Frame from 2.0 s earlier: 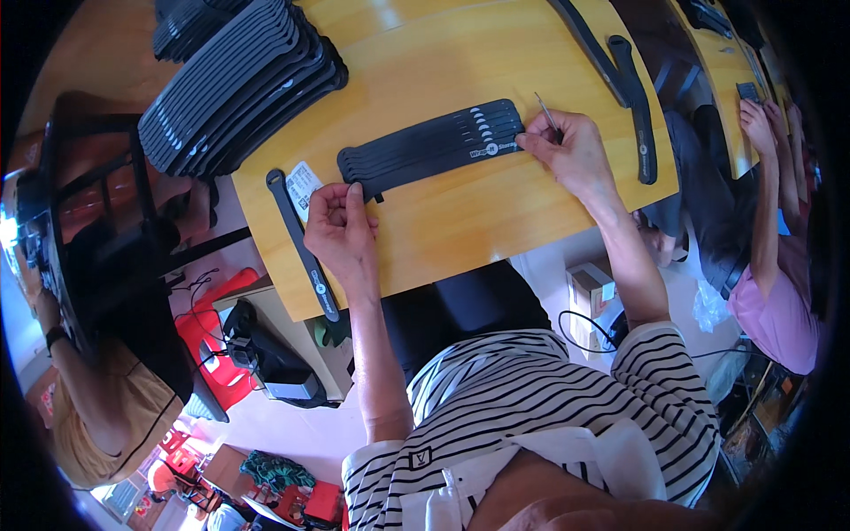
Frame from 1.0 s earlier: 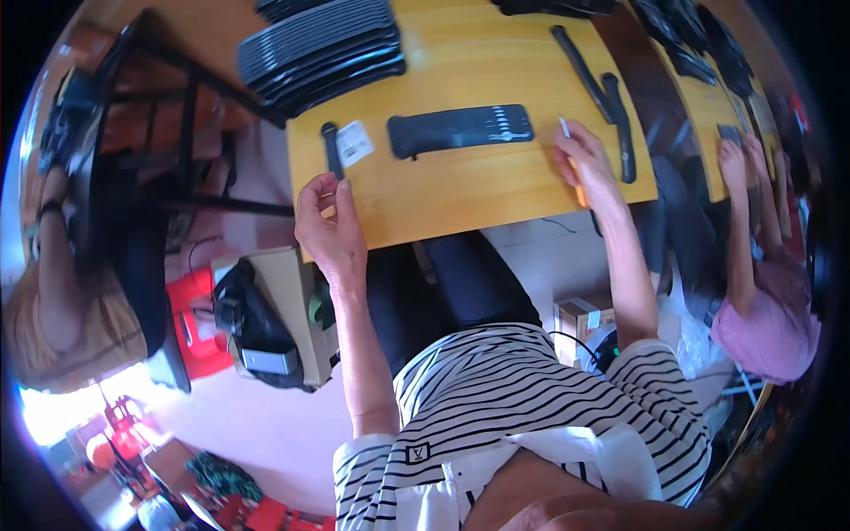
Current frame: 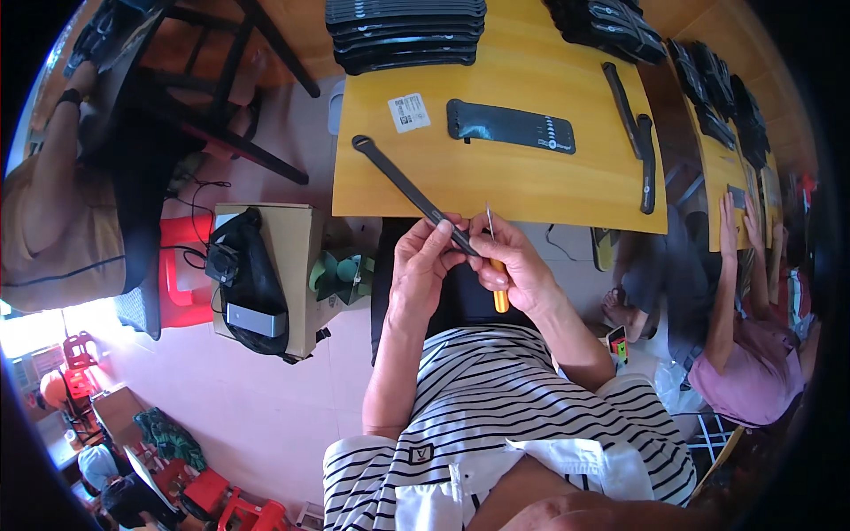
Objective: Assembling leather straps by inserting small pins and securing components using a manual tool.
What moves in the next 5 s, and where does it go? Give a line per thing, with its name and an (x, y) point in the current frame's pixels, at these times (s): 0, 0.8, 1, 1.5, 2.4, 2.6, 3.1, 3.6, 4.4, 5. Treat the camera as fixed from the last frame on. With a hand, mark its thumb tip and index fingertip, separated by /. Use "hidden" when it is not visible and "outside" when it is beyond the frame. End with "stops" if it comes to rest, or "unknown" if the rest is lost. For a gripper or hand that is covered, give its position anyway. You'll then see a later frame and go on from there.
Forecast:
orange-handled metal pick tool: (497, 264) (494, 266) (494, 264) (500, 263) (498, 260) (497, 257) (502, 258) (520, 269) stops
black strap with white logo: (414, 195) (405, 201) (400, 197) (405, 211) (400, 202) (399, 199) (408, 201) (419, 199) stops
black strap with white logo: (414, 195) (405, 201) (400, 197) (405, 211) (400, 202) (399, 199) (408, 201) (419, 199) stops
left hand: (440, 221)/(454, 216) (428, 220)/(444, 215) (433, 221)/(447, 215) (441, 225)/(450, 220) (454, 224)/(456, 219) (453, 222)/(455, 216) (451, 223)/(457, 217) (460, 222)/(465, 217) stops
right hand: (480, 233)/(476, 236) (492, 270)/(472, 236) (491, 268)/(472, 237) (501, 267)/(478, 235) (508, 266)/(484, 241) (503, 262)/(478, 237) (502, 260)/(479, 235) (508, 260)/(485, 237) stops

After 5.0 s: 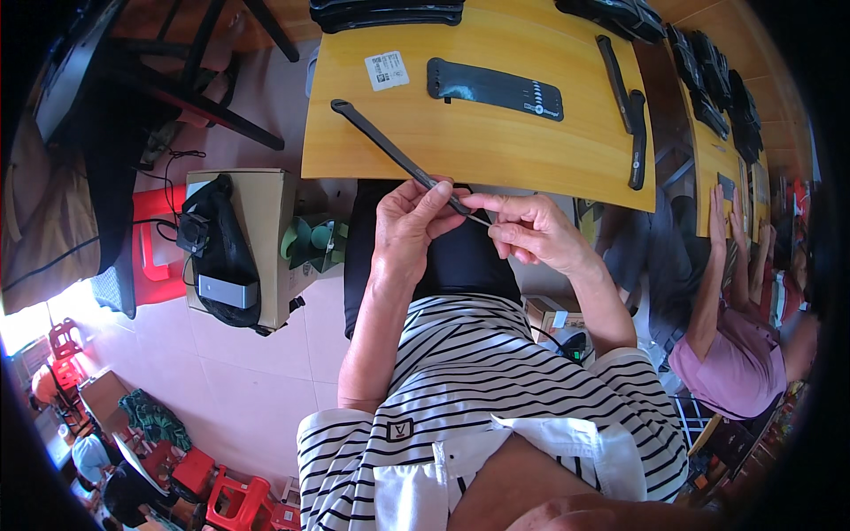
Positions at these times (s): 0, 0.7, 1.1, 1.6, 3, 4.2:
orange-handled metal pick tool: (499, 232) (493, 229) (487, 221) (485, 222) (462, 213) hidden
black strap with white logo: (398, 157) (397, 155) (389, 157) (383, 159) (378, 136) (364, 156)
black strap with white logo: (398, 157) (397, 155) (389, 157) (383, 159) (378, 136) (364, 156)
left hand: (442, 182)/(449, 182) (440, 183)/(450, 180) (452, 185)/(451, 180) (442, 183)/(444, 179) (442, 203)/(426, 219) (414, 176)/(421, 176)
right hand: (492, 229)/(467, 199) (491, 230)/(465, 198) (495, 227)/(473, 192) (482, 227)/(464, 192) (465, 219)/(442, 195) (466, 221)/(442, 196)

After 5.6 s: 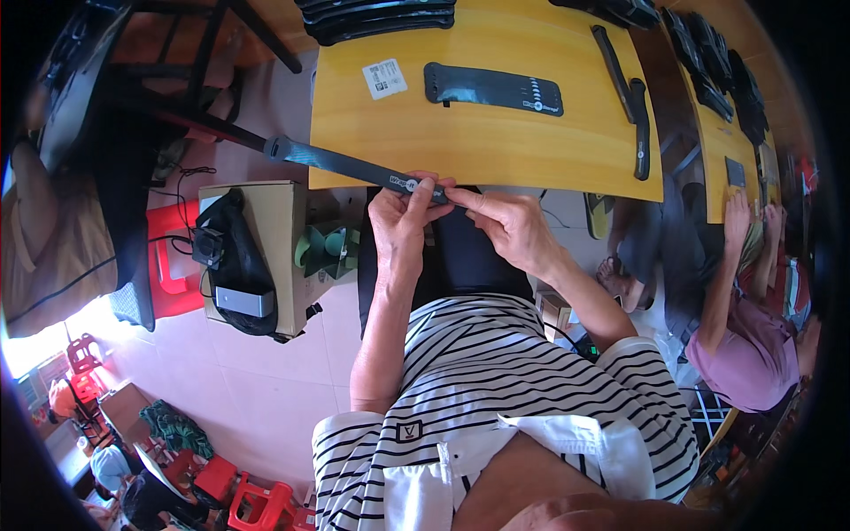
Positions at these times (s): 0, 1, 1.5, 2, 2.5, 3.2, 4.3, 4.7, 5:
orange-handled metal pick tool: hidden hidden hidden hidden (461, 208) (459, 212) (481, 239) (469, 196) (478, 205)
black strap with white logo: (357, 169) (366, 157) (357, 154) (378, 138) (387, 155) (400, 145) (409, 143) (410, 145) (439, 147)
black strap with white logo: (357, 169) (366, 157) (357, 154) (378, 138) (387, 155) (400, 145) (409, 143) (410, 145) (439, 147)
left hand: (426, 178)/(434, 174) (441, 185)/(449, 181) (430, 175)/(438, 172) (425, 178)/(437, 184) (441, 206)/(433, 206) (427, 211)/(420, 214) (429, 194)/(426, 210) (417, 197)/(418, 218) (438, 206)/(437, 231)
right hand: (475, 216)/(452, 191) (491, 213)/(460, 195) (468, 204)/(454, 178) (469, 216)/(444, 198) (462, 213)/(442, 193) (459, 215)/(439, 192) (461, 215)/(437, 197) (437, 219)/(444, 209) (453, 229)/(469, 225)

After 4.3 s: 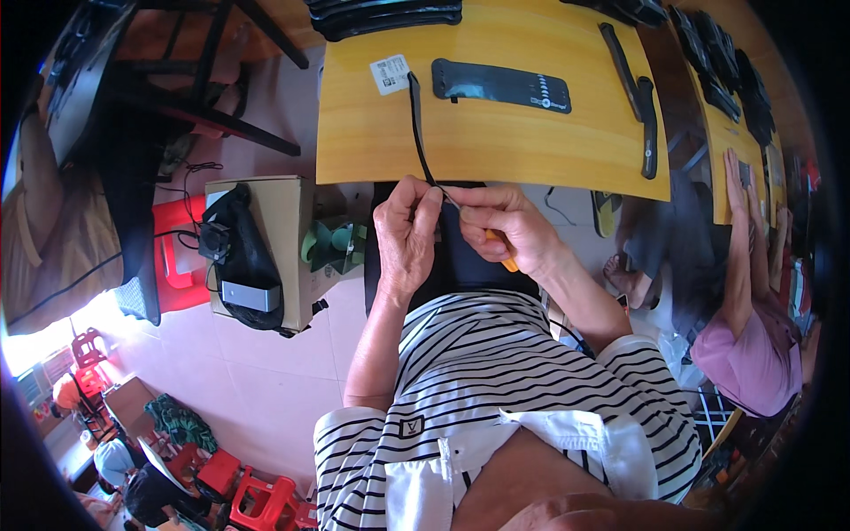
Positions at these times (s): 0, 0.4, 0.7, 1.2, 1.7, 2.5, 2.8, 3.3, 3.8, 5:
orange-handled metal pick tool: (489, 236) (477, 193) (486, 202) (520, 217) (528, 197) (552, 184) (559, 200) (609, 111) outside (724, 121)
black strap with white logo: (418, 139) (419, 142) (448, 144) (488, 155) (499, 138) (526, 157) (545, 146) (571, 106) (568, 40) (634, 86)
black strap with white logo: (418, 139) (419, 142) (448, 144) (485, 154) (494, 138) (520, 156) (539, 146) (550, 134) (532, 124) (379, 106)
left hand: (438, 191)/(434, 206) (426, 193)/(426, 214) (447, 203)/(445, 228) (479, 201)/(475, 224) (492, 189)/(492, 217) (519, 185)/(509, 212) (531, 192)/(523, 219) (545, 156)/(540, 190) (506, 178)/(503, 209) (359, 163)/(345, 166)
right hand: (469, 212)/(446, 194) (445, 216)/(452, 205) (461, 226)/(477, 222) (499, 204)/(509, 226) (505, 205)/(522, 213) (539, 184)/(544, 211) (531, 198)/(544, 208) (592, 95)/(598, 130) outside/(609, 16) (705, 86)/(695, 89)

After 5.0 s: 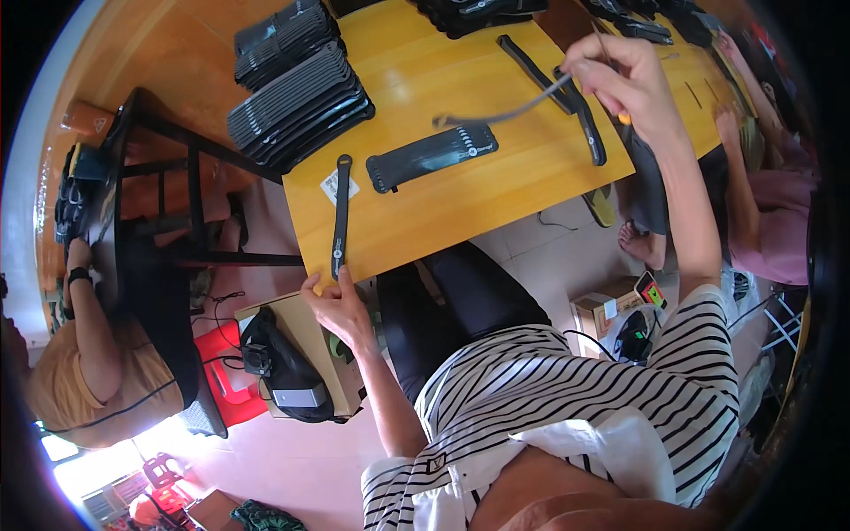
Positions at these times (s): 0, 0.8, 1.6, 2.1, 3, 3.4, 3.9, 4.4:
orange-handled metal pick tool: (615, 82) (535, 230) (548, 188) (517, 144) (517, 141) stops
black strap with white logo: (511, 113) (475, 280) (453, 220) (436, 174) stops
left hand: (342, 270)/(333, 275) (469, 305)/(465, 303) (393, 247)/(395, 246) (377, 194)/(376, 198) (379, 191)/(375, 196) (379, 190)/(376, 195) (379, 191)/(374, 196) (372, 190)/(367, 192)
right hand: (577, 62)/(572, 71) (514, 251)/(505, 240) (521, 196)/(522, 196) (498, 154)/(504, 158) (499, 151)/(505, 155) (501, 150)/(507, 155) (501, 151)/(508, 156) (502, 147)/(508, 149)

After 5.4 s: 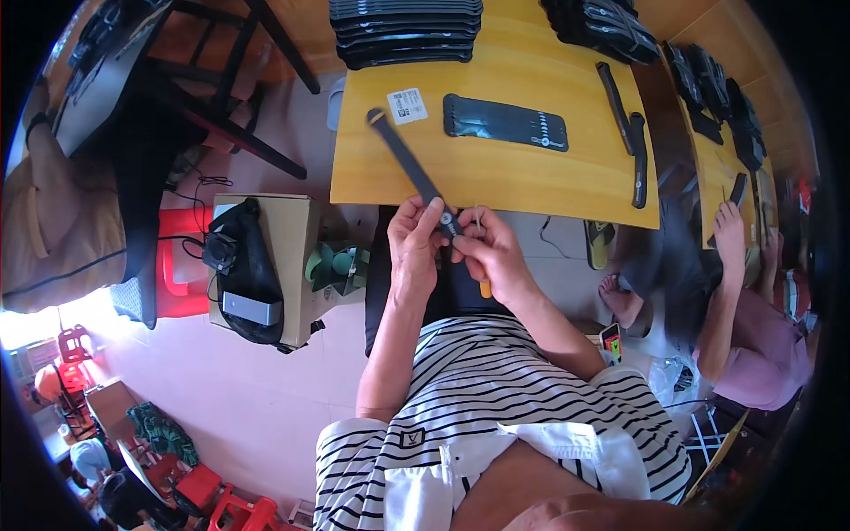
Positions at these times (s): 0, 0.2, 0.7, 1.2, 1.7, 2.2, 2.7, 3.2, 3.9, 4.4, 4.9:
orange-handled metal pick tool: (482, 258) (495, 255) (504, 253) (488, 244) (554, 175) (571, 197) (519, 229) (518, 227) (495, 245) stops
black strap with white logo: (414, 173) (415, 175) (405, 187) (395, 173) (468, 205) (475, 176) (407, 174) (423, 172) (414, 182) (409, 179) (400, 178)
left hand: (438, 203)/(437, 198) (453, 209)/(464, 201) (439, 201)/(449, 198) (444, 204)/(451, 199) (463, 248)/(468, 246) (409, 199)/(404, 184) (448, 185)/(468, 183) (450, 201)/(472, 201) (450, 206)/(466, 200) (454, 207)/(465, 201) (457, 208)/(463, 200)
right hand: (460, 238)/(462, 226) (479, 229)/(477, 222) (499, 239)/(478, 207) (492, 247)/(471, 221) (513, 182)/(510, 145) (528, 185)/(534, 176) (493, 218)/(492, 213) (486, 226)/(482, 211) (495, 246)/(471, 211) stops

